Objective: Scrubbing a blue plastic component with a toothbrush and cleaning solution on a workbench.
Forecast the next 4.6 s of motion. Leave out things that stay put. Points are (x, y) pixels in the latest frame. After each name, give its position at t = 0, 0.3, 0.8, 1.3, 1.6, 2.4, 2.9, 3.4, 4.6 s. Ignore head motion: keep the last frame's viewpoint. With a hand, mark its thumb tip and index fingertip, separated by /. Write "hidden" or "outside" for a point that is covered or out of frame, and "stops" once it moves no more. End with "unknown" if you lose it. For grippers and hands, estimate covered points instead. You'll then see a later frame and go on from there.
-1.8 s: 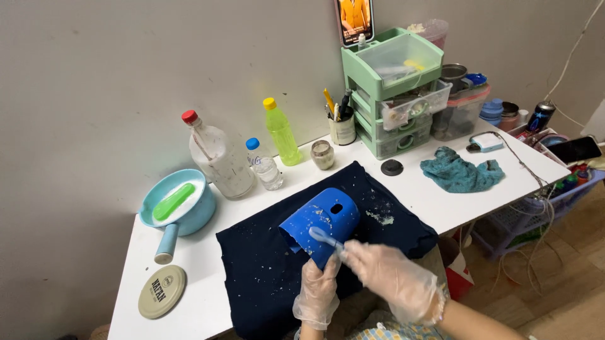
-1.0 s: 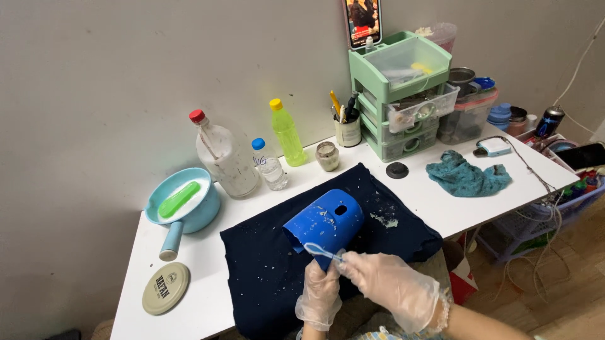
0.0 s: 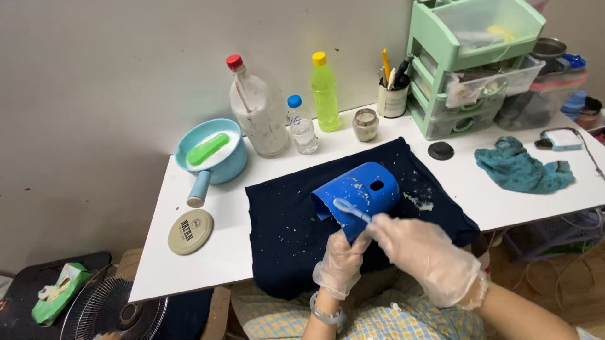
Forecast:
left hand: (370, 231)/(375, 228) (369, 232)/(375, 232) (368, 231)/(370, 222) (368, 233)/(371, 225) (367, 231)/(370, 217) (367, 234)/(373, 229) (370, 232)/(376, 228) (369, 234)/(371, 222) (356, 250)/(364, 229)
right hand: (374, 230)/(377, 237) (373, 227)/(380, 233) (371, 222)/(381, 235) (371, 229)/(381, 239) (363, 236)/(372, 242) (368, 234)/(375, 243) (377, 223)/(384, 231) (366, 227)/(376, 237) (379, 227)/(387, 236)

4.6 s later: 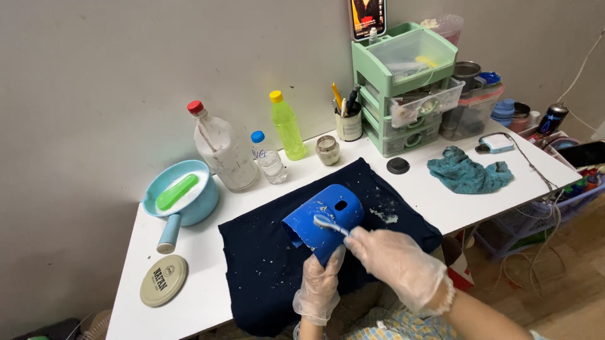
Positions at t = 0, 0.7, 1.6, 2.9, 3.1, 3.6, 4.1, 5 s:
light blue toothbrush: (345, 233) (345, 245) (347, 236) (338, 237) (344, 243) (337, 244) (342, 236) (339, 244)
left hand: (336, 270)/(339, 248) (338, 253)/(342, 253) (339, 250)/(343, 252) (339, 250)/(339, 236) (338, 249)/(336, 233) (337, 255)/(339, 241) (338, 250)/(340, 238) (338, 251)/(342, 245)
right hand: (349, 244)/(359, 251) (349, 257)/(359, 266) (349, 247)/(356, 255) (340, 249)/(345, 253) (348, 255)/(351, 262) (340, 254)/(347, 262) (342, 246)/(348, 255) (341, 254)/(352, 258)

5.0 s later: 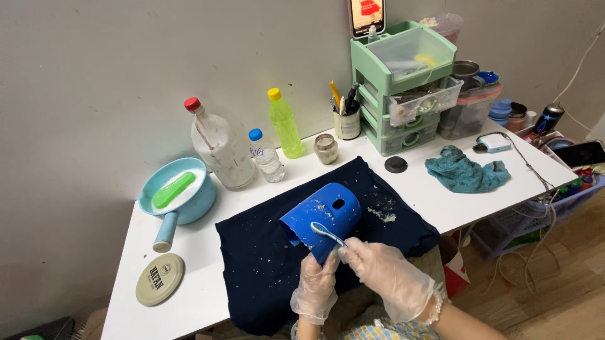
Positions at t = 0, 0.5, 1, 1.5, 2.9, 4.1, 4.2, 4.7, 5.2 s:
light blue toothbrush: (339, 242) (342, 235) (346, 234) (346, 231) (339, 244) (345, 235) (340, 244) stops
left hand: (338, 249)/(342, 243) (338, 249)/(341, 235) (336, 267)/(339, 248) (343, 258)/(339, 244) (337, 248)/(340, 239) (341, 254)/(336, 242) (339, 249)/(341, 249) (341, 249)/(341, 236) (341, 266)/(340, 241)
right hand: (341, 252)/(352, 256) (343, 244)/(349, 254) (349, 242)/(357, 249) (348, 240)/(357, 248) (341, 253)/(351, 257) (346, 243)/(354, 251) (344, 254)/(352, 256) stops

